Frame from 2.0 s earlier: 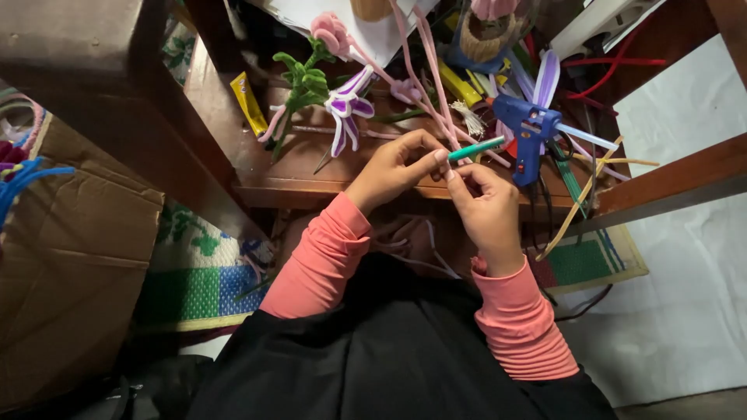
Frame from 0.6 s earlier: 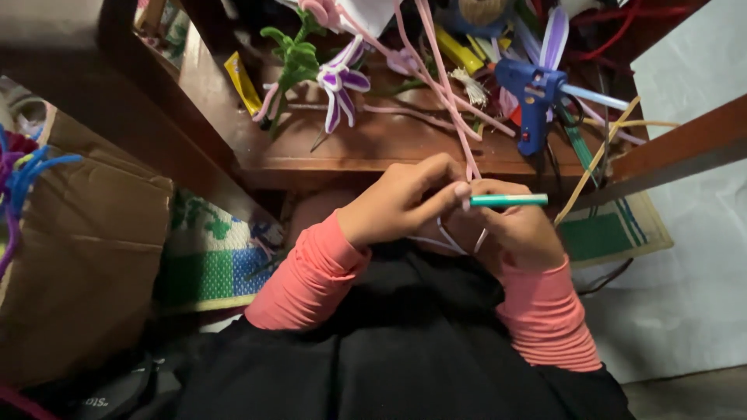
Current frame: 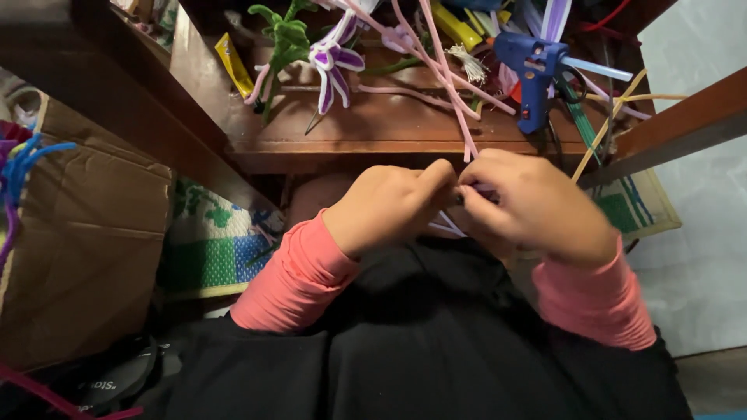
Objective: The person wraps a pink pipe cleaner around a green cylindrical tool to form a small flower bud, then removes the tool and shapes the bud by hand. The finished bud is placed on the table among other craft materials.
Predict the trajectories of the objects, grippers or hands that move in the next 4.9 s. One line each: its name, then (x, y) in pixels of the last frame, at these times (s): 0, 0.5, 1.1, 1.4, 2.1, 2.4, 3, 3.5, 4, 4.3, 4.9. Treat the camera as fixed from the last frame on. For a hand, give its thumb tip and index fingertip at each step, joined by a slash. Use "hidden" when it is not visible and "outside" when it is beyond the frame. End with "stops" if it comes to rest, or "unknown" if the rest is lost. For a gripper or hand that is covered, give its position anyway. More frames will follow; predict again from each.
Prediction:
green pen-like tool: (460, 198) (461, 155) (478, 204) (480, 200) (462, 210) (464, 186) (480, 197) (476, 208) (475, 201) (475, 206) (477, 227)
pink pipe cleaner: (472, 189) (445, 166) (461, 207) (464, 203) (482, 194) (450, 188) (464, 201) (459, 208) (462, 202) (459, 206) (463, 222)
left hand: (443, 199)/(445, 182) (439, 155)/(433, 149) (457, 186)/(453, 185) (454, 184)/(454, 183) (447, 205)/(434, 195) (439, 186)/(433, 178) (456, 194)/(452, 188) (450, 200)/(447, 195) (455, 201)/(453, 189) (452, 195)/(451, 195) (454, 212)/(448, 212)
right hand: (457, 188)/(467, 189) (446, 177)/(455, 185) (463, 195)/(469, 204) (460, 199)/(464, 208) (459, 198)/(477, 204) (443, 195)/(452, 193) (468, 203)/(467, 189) (452, 218)/(456, 209) (455, 206)/(456, 206) (455, 209)/(457, 208) (469, 210)/(476, 215)

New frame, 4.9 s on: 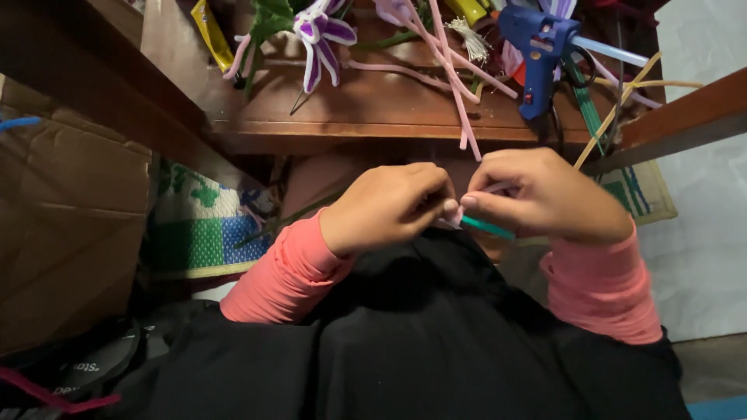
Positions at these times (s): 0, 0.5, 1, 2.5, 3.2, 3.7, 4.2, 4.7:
green pen-like tool: (472, 222) (506, 183) (529, 214) (546, 195) (488, 209) (445, 220) (454, 209) hidden
pink pipe cleaner: (458, 216) (486, 183) (504, 213) (514, 197) (453, 217) (439, 211) (439, 202) (457, 206)
left hand: (448, 205)/(442, 205) (476, 177)/(471, 170) (504, 198)/(493, 198) (512, 182)/(505, 179) (430, 208)/(427, 204) (426, 201)/(414, 200) (423, 199)/(418, 183) (437, 200)/(427, 202)
right hand: (464, 204)/(471, 209) (487, 202)/(496, 195) (506, 215)/(507, 224) (523, 212)/(516, 212) (464, 231)/(464, 231) (445, 234)/(447, 208) (434, 216)/(446, 180) (446, 211)/(446, 203)

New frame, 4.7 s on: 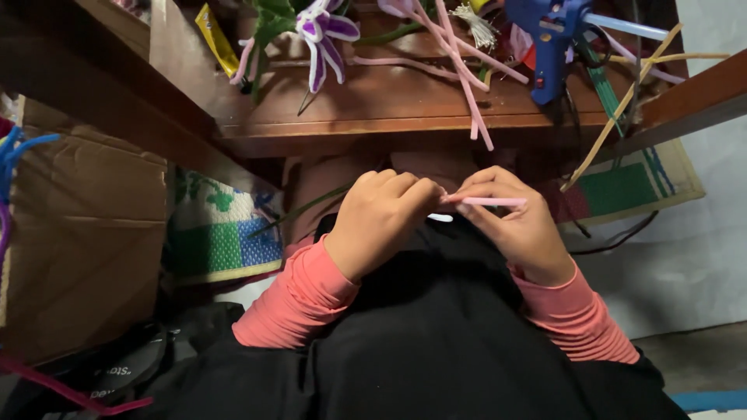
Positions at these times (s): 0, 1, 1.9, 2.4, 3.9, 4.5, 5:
pink pipe cleaner: (460, 201) (448, 202) (459, 197) (460, 198) (456, 195) (459, 198) (458, 185)
left hand: (439, 195)/(429, 198) (440, 204)/(426, 191) (439, 194)/(441, 180) (444, 197)/(442, 181) (461, 205)/(438, 181) (440, 196)/(441, 186) (442, 185)/(440, 174)
right hand: (450, 206)/(449, 198) (444, 206)/(441, 202) (448, 185)/(452, 192) (452, 186)/(454, 190) (450, 187)/(452, 191) (452, 184)/(453, 186) (450, 169)/(454, 174)

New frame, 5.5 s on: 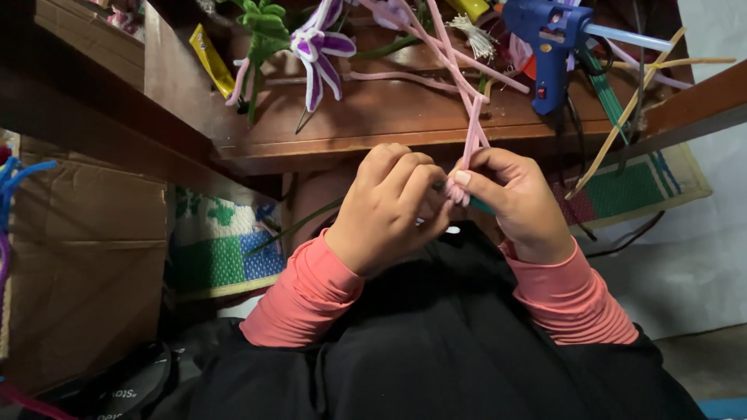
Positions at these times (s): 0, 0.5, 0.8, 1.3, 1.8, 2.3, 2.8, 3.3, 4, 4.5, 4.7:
green pen-like tool: (477, 204) (479, 198) (481, 196) (490, 204) (496, 217) (499, 217) (512, 163) (508, 177) (436, 171) (482, 160) (483, 161)
pink pipe cleaner: (459, 191) (460, 184) (465, 183) (474, 192) (480, 205) (483, 206) (461, 173) (460, 168) (472, 167) stops
left hand: (449, 194)/(438, 179) (453, 188)/(443, 175) (465, 193)/(450, 172) (449, 187)/(460, 184) (465, 195)/(469, 195) (476, 199)/(472, 197) (462, 176)/(462, 167) (459, 178)/(464, 168) (458, 175)/(457, 161) stops
right hand: (447, 178)/(451, 179) (452, 170)/(454, 176) (454, 169)/(458, 174) (470, 177)/(467, 172) (484, 202)/(480, 192) (478, 204)/(473, 198) (474, 176)/(475, 162) (478, 174)/(473, 168) (479, 181)/(481, 179) (506, 181)/(497, 179) (502, 178)/(502, 181)

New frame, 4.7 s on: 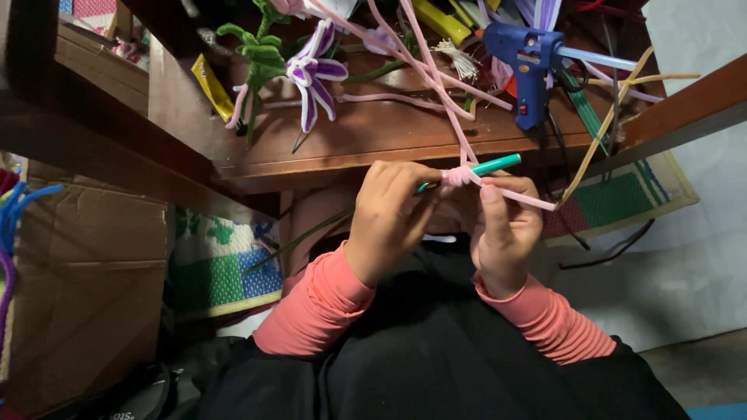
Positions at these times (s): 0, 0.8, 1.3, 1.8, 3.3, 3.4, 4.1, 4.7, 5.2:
green pen-like tool: (468, 173) (470, 173) (469, 175) (472, 181) (483, 239) (480, 238) (461, 218) (441, 121) (436, 143)
pink pipe cleaner: (461, 176) (460, 178) (461, 179) (463, 183) (466, 227) (464, 227) (445, 205) (432, 131) (429, 144)
left hand: (444, 187)/(442, 178) (446, 186)/(446, 177) (448, 186)/(445, 176) (453, 190)/(449, 179) (458, 221)/(453, 222) (458, 225)/(451, 220) (442, 202)/(435, 193) (417, 145)/(419, 127) (416, 155)/(418, 133)
right hand: (488, 188)/(489, 192) (470, 182)/(483, 185) (470, 186)/(483, 192) (470, 192)/(483, 195) (478, 228)/(463, 225) (479, 228)/(464, 223) (450, 198)/(435, 190) (438, 135)/(445, 130) (437, 151)/(429, 152)

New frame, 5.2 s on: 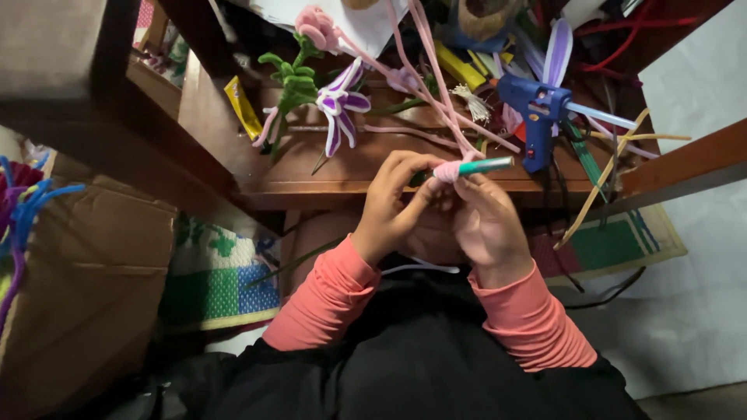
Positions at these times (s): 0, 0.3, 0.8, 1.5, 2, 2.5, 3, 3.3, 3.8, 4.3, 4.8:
green pen-like tool: (459, 170) (451, 155) (467, 161) (463, 151) (480, 171) (482, 180) (456, 175) (403, 150) (408, 142) stops
pink pipe cleaner: (448, 171) (443, 161) (459, 168) (458, 158) (467, 178) (480, 185) (524, 165) (516, 181) (485, 195) (479, 208) (472, 194)
left hand: (436, 180)/(439, 160) (433, 172)/(431, 155) (451, 180)/(447, 163) (451, 175)/(443, 162) (455, 189)/(456, 169) (457, 191)/(462, 176) (435, 182)/(437, 172) (393, 155)/(391, 150) (458, 194)/(464, 156) (478, 213)/(484, 192) (463, 189)/(461, 184)
right hand: (454, 178)/(447, 178) (457, 177)/(490, 165) (465, 178)/(472, 178) (471, 168)/(469, 168) (470, 185)/(461, 176) (458, 194)/(457, 178) (517, 165)/(509, 155) (513, 176)/(500, 169) (480, 197)/(469, 188) (474, 221)/(469, 211) (491, 229)/(492, 207)

